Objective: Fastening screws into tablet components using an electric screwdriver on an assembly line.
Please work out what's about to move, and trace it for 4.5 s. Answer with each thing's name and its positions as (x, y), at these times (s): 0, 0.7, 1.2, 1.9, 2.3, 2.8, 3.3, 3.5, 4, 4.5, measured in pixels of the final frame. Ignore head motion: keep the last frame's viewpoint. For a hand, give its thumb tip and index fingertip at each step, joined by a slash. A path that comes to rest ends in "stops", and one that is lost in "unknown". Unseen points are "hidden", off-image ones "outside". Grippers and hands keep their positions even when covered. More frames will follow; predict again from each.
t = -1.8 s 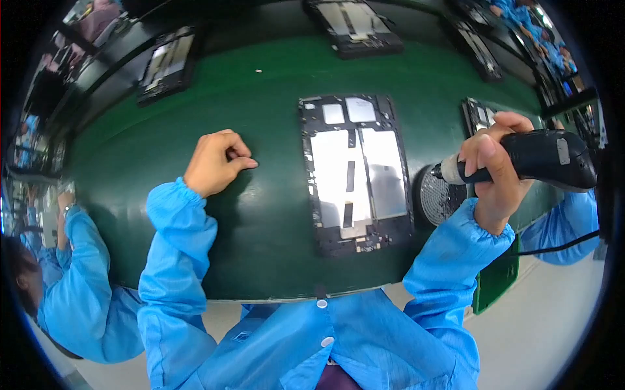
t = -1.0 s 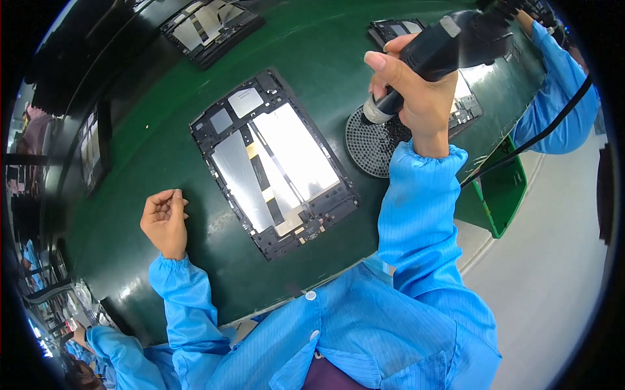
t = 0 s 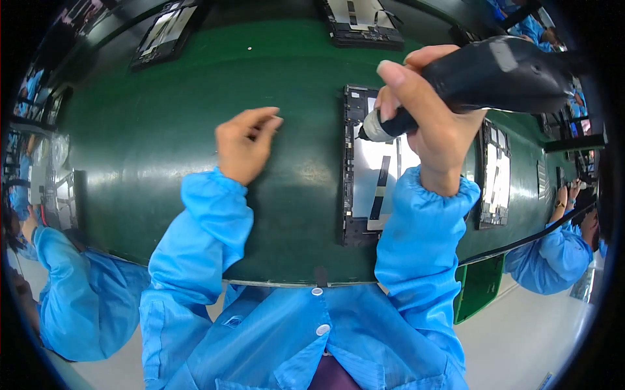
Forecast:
black electric screwdriver: (474, 83) (433, 59) (434, 65) (507, 188) (480, 179) (456, 168) (483, 148) (550, 198) (540, 180) (536, 173)
open tablet assembly: (376, 166) (376, 166) (382, 162) (263, 77) (226, 10) stops
open tablet assembly: (361, 19) (361, 19) (361, 19) (361, 19) (361, 19) outside (471, 64) (480, 130) (460, 159) (433, 163)
left hand: (274, 120)/(273, 109) (211, 112)/(222, 99) (377, 250)/(392, 223) (267, 142)/(262, 112) (279, 57)/(285, 40) (272, 27)/(279, 4) (326, 69)/(347, 39) (336, 155)/(370, 123) (390, 198)/(398, 150) (407, 96)/(406, 69)
right hand: (389, 68)/(408, 60) (359, 59)/(377, 54) (358, 68)/(376, 61) (474, 171)/(494, 162) (435, 171)/(457, 157) (414, 177)/(426, 157) (453, 158)/(461, 152) (526, 173)/(535, 172) (520, 158)/(525, 158) (511, 154)/(519, 153)

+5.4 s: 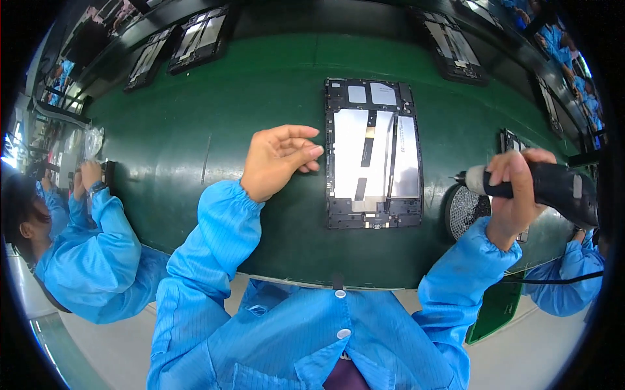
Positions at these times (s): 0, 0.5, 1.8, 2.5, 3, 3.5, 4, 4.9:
black electric screwdriver: (535, 185) (474, 122) (420, 107) (407, 138) (393, 124) (377, 126) (365, 122) (350, 125)
open tablet assembly: (373, 154) (373, 154) (381, 183) (374, 184) (389, 179) stops
left hand: (317, 147)/(315, 141) (335, 120)/(333, 119) (358, 156)/(354, 105) (358, 155)/(350, 108) outside unknown
right hand: (517, 158)/(529, 147) (409, 97)/(441, 74) (344, 118)/(367, 93) (332, 143)/(359, 121) (330, 138)/(349, 123) (322, 139)/(339, 125) (314, 136)/(331, 133) (306, 144)/(323, 134)

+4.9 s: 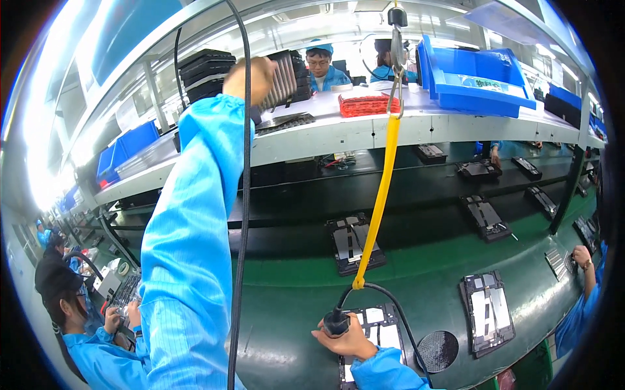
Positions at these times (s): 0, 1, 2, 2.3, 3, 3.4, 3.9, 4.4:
black electric screwdriver: (336, 323) (486, 315) (472, 307) (470, 318) (366, 307) (365, 299) stops
sheet of small metal clips: (279, 80) (273, 347) (275, 351) (288, 346) (291, 348) (285, 354) (289, 363) (287, 350)
left hand: (278, 66)/(270, 70) (263, 331)/(265, 325) (274, 334)/(265, 339) (293, 328)/(285, 329) (288, 342)/(290, 328) (263, 350)/(259, 340) (281, 362)/(283, 342) (312, 367)/(311, 358)
right hand: (313, 334)/(322, 329) (461, 313)/(470, 307) (450, 307)/(461, 298) (467, 307)/(469, 298) (336, 313)/(344, 303) (332, 310)/(340, 300) (332, 307)/(339, 300) (328, 313)/(336, 306)

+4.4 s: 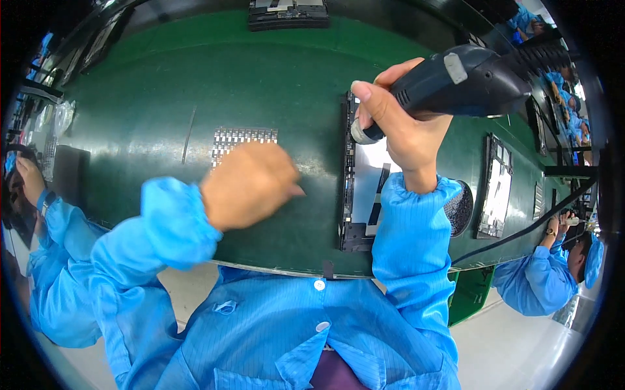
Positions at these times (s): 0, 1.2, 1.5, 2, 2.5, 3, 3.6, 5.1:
black electric screwdriver: (447, 88) (433, 86) (488, 118) (481, 179) (474, 175) (507, 191) (505, 198) (503, 202)
open tablet assembly: (375, 173) (371, 178) (380, 156) (373, 13) stops
open tablet assembly: (288, 13) (288, 13) (288, 13) (288, 13) outside (379, 127) (387, 153) (387, 153)
sheet of small metal clips: (244, 146) (244, 146) (244, 146) (244, 146) (244, 146) (249, 156) (254, 167) (266, 165)
left hand: (289, 195)/(290, 178) (349, 256)/(361, 241) (351, 232)/(364, 215) (276, 28)/(282, 17) (221, 2)/outside (339, 158)/(360, 127) (255, 162)/(254, 127) (250, 167)/(247, 141)
right hand: (357, 89)/(378, 79) (344, 91)/(363, 79) (425, 87)/(447, 76) (439, 157)/(457, 150) (435, 157)/(451, 150) (480, 165)/(494, 162) (488, 172)/(500, 165) (480, 181)/(494, 174)

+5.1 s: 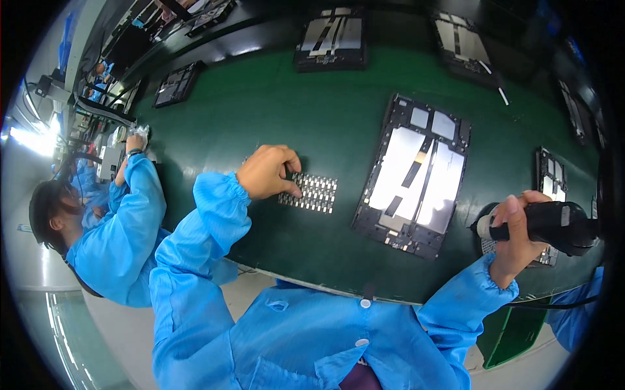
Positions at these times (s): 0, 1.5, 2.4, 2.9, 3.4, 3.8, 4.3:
black electric screwdriver: (539, 223) (566, 210) (572, 215) (500, 133) (460, 108) (454, 106) (450, 111)
open tablet assembly: (414, 175) (427, 190) (432, 192) stops
sheet of small metal clips: (309, 192) (318, 182) stops
left hand: (296, 193)/(294, 171) (406, 279)/(405, 279) (391, 165)/(389, 163) (398, 164)/(391, 159) (402, 165)/(389, 159) (401, 163)/(392, 161) (382, 158)/(378, 156)
right hand: (512, 201)/(530, 190) (542, 187)/(548, 185) (550, 183)/(561, 178) (441, 118)/(459, 102) (401, 106)/(416, 93) (398, 106)/(413, 93) (382, 120)/(396, 106)

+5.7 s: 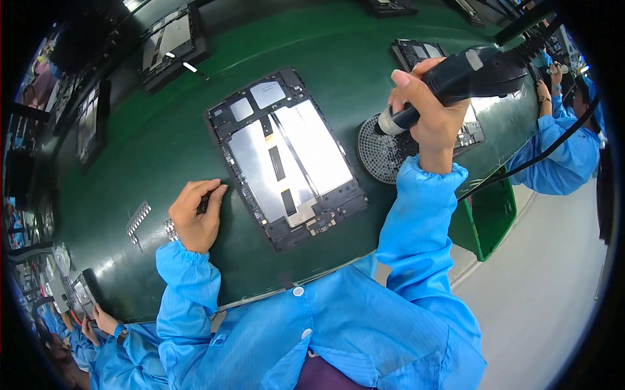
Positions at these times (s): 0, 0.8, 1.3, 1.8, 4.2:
black electric screwdriver: (454, 82) (448, 80) (426, 77) (217, 55) (457, 83)
left hand: (220, 189)/(214, 182) (228, 196)/(226, 189) (255, 195)/(253, 187) (233, 181)/(236, 173) (118, 136)/(117, 126)
right hand: (399, 76)/(417, 67) (390, 78)/(407, 66) (373, 51)/(396, 31) (181, 100)/(186, 74) (549, 77)/(536, 59)

